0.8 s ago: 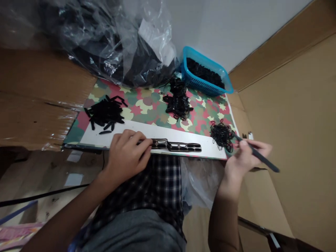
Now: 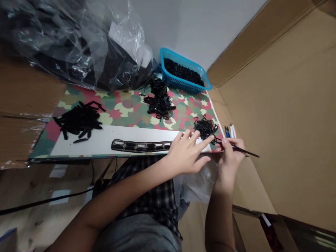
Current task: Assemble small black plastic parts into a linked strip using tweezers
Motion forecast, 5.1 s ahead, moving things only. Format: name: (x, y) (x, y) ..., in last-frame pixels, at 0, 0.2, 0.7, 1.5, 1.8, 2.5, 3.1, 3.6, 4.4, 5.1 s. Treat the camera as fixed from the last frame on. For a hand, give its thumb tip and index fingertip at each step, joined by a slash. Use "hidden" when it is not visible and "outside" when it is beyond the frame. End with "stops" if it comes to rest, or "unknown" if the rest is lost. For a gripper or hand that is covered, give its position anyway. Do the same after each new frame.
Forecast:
black tweezers: (237, 148) (243, 149) (202, 166) (164, 180) (161, 176) (177, 170) (225, 148) (163, 168) (180, 151) (212, 158)
left hand: (208, 157)/(210, 136) (204, 147)/(201, 129) (132, 149)/(136, 142) (140, 158)/(140, 149) (139, 157)/(140, 148) (135, 158)/(140, 148) (140, 161)/(141, 148) (139, 155)/(136, 144) (137, 158)/(137, 146) (149, 160)/(146, 146)
right hand: (223, 138)/(226, 141) (230, 138)/(232, 141) (193, 155)/(196, 155) (155, 168)/(153, 171) (153, 166)/(150, 169) (167, 160)/(165, 162) (215, 139)/(219, 136) (156, 160)/(153, 162) (167, 146)/(170, 147) (200, 147)/(204, 146)

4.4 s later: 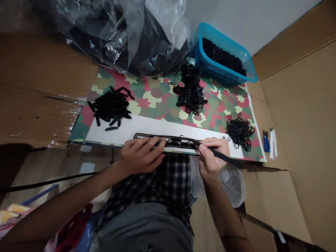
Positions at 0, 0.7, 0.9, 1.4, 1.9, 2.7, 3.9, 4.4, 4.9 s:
black tweezers: (218, 154) (257, 168) (226, 174) (218, 169) (238, 168) (240, 160) (313, 170) (311, 201) (290, 158)
long black plastic linked strip: (172, 141) (177, 141) (177, 140) (176, 140) (176, 140) (176, 140) (170, 138) (179, 147) (179, 147)
small black oblong plastic piece: hidden hidden hidden hidden hidden hidden hidden (235, 158) (228, 153)
left hand: (164, 151)/(165, 140) (178, 157)/(177, 141) (194, 161)/(193, 144) (194, 155)/(194, 138) (191, 153)/(194, 138) (188, 153)/(193, 138) (197, 161)/(197, 139) (238, 155)/(233, 158) (231, 150)/(224, 151)
right hand: (201, 145)/(205, 147) (239, 152)/(246, 152) (215, 159)/(218, 160) (209, 158)/(207, 160) (223, 154)/(226, 157) (232, 148)/(231, 151) (294, 157)/(304, 162) (272, 177)/(286, 185) (277, 147)/(281, 145)

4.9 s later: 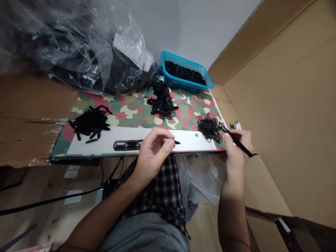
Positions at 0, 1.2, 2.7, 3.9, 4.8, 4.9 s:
black tweezers: (237, 142) (205, 198) (212, 156) (199, 204) (217, 191) (210, 172)
small black oblong plastic piece: (175, 142) (155, 171) (160, 169) (163, 169) (166, 173) (166, 173)
left hand: (175, 139)/(174, 141) (157, 174)/(156, 173) (164, 170)/(157, 165) (164, 171)/(157, 165) (169, 176)/(163, 169) (168, 174)/(164, 168)
right hand: (227, 135)/(231, 134) (198, 195)/(191, 191) (209, 152)/(209, 156) (188, 192)/(181, 196) (202, 174)/(196, 175) (200, 162)/(195, 162)

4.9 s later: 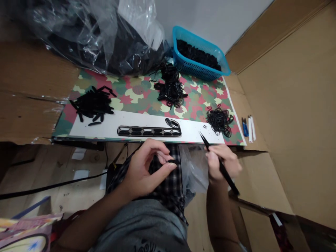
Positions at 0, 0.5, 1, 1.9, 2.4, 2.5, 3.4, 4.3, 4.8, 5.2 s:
black tweezers: (219, 165) (215, 158) (218, 156) (238, 164) (215, 183) (214, 182) (193, 162) (210, 164) (213, 162) (193, 165)
small black oblong plastic piece: (172, 162) (173, 158) (172, 156) (170, 155) (168, 158) (168, 159) (175, 167) (180, 164) (173, 157) (169, 155)
left hand: (173, 163)/(170, 156) (173, 159)/(170, 153) (173, 158)/(167, 152) (170, 157)/(167, 151) (169, 160)/(166, 154) (169, 160)/(166, 155) (181, 170)/(172, 167) (181, 166)/(178, 162) (174, 159)/(176, 156) (171, 159)/(165, 155)
right hand: (208, 153)/(204, 152) (210, 151)/(209, 147) (212, 149)/(213, 146) (221, 161)/(228, 160) (205, 181)/(209, 178) (204, 180)/(207, 176) (195, 161)/(198, 162) (213, 162)/(215, 163) (212, 166)/(215, 166) (195, 166)/(192, 166)

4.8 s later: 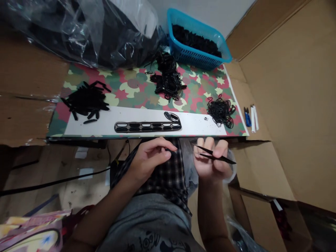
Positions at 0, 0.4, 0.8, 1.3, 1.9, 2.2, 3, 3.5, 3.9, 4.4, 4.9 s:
black tweezers: (214, 155) (194, 158) (191, 164) (185, 174) (198, 174) (213, 182) (211, 177) (184, 158) (191, 162) (213, 165) (211, 183)
small black oblong plastic piece: (172, 152) (168, 149) (165, 151) (159, 151) (164, 155) (166, 159) (168, 160) (167, 166) (169, 164) (168, 164) (166, 163)
left hand: (174, 153)/(176, 150) (171, 154)/(165, 150) (168, 154)/(166, 148) (165, 153)/(163, 150) (167, 154)/(170, 151) (168, 158)/(174, 157) (169, 160)/(174, 161) (171, 166)/(173, 167) (173, 163)/(170, 162) (173, 165)/(169, 165) (169, 163)/(168, 164)
right hand: (214, 158)/(217, 159) (195, 160)/(192, 160) (190, 165)/(188, 166) (178, 177)/(179, 168) (190, 174)/(189, 167) (202, 178)/(200, 176) (195, 175)/(194, 173) (186, 156)/(187, 159) (192, 159)/(194, 163) (208, 163)/(211, 166) (205, 179)/(202, 179)

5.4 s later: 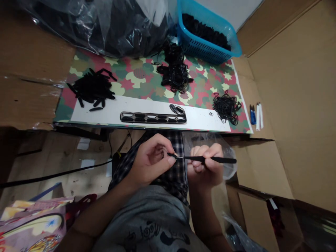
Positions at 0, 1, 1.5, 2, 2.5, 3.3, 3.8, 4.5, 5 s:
black tweezers: (206, 160) (193, 157) (236, 146) (216, 159) (193, 154) (189, 157) (193, 154) (203, 156) (205, 156)
small black oblong plastic piece: (172, 155) (179, 162) (173, 151) (170, 147) (175, 149) (175, 149) (176, 147) (184, 152) (188, 152)
left hand: (177, 158)/(171, 157) (184, 168)/(177, 162) (176, 153)/(171, 152) (174, 147)/(169, 148) (172, 152)/(172, 150) (170, 150)/(173, 152) (174, 147)/(173, 153) (174, 151)/(173, 155) (173, 150)/(171, 157)
right hand: (204, 157)/(206, 161) (196, 151)/(199, 156) (225, 137)/(229, 138) (212, 153)/(210, 145) (178, 150)/(182, 149) (178, 145)/(174, 152) (178, 144)/(179, 152) (187, 150)/(193, 154) (192, 150)/(197, 151)

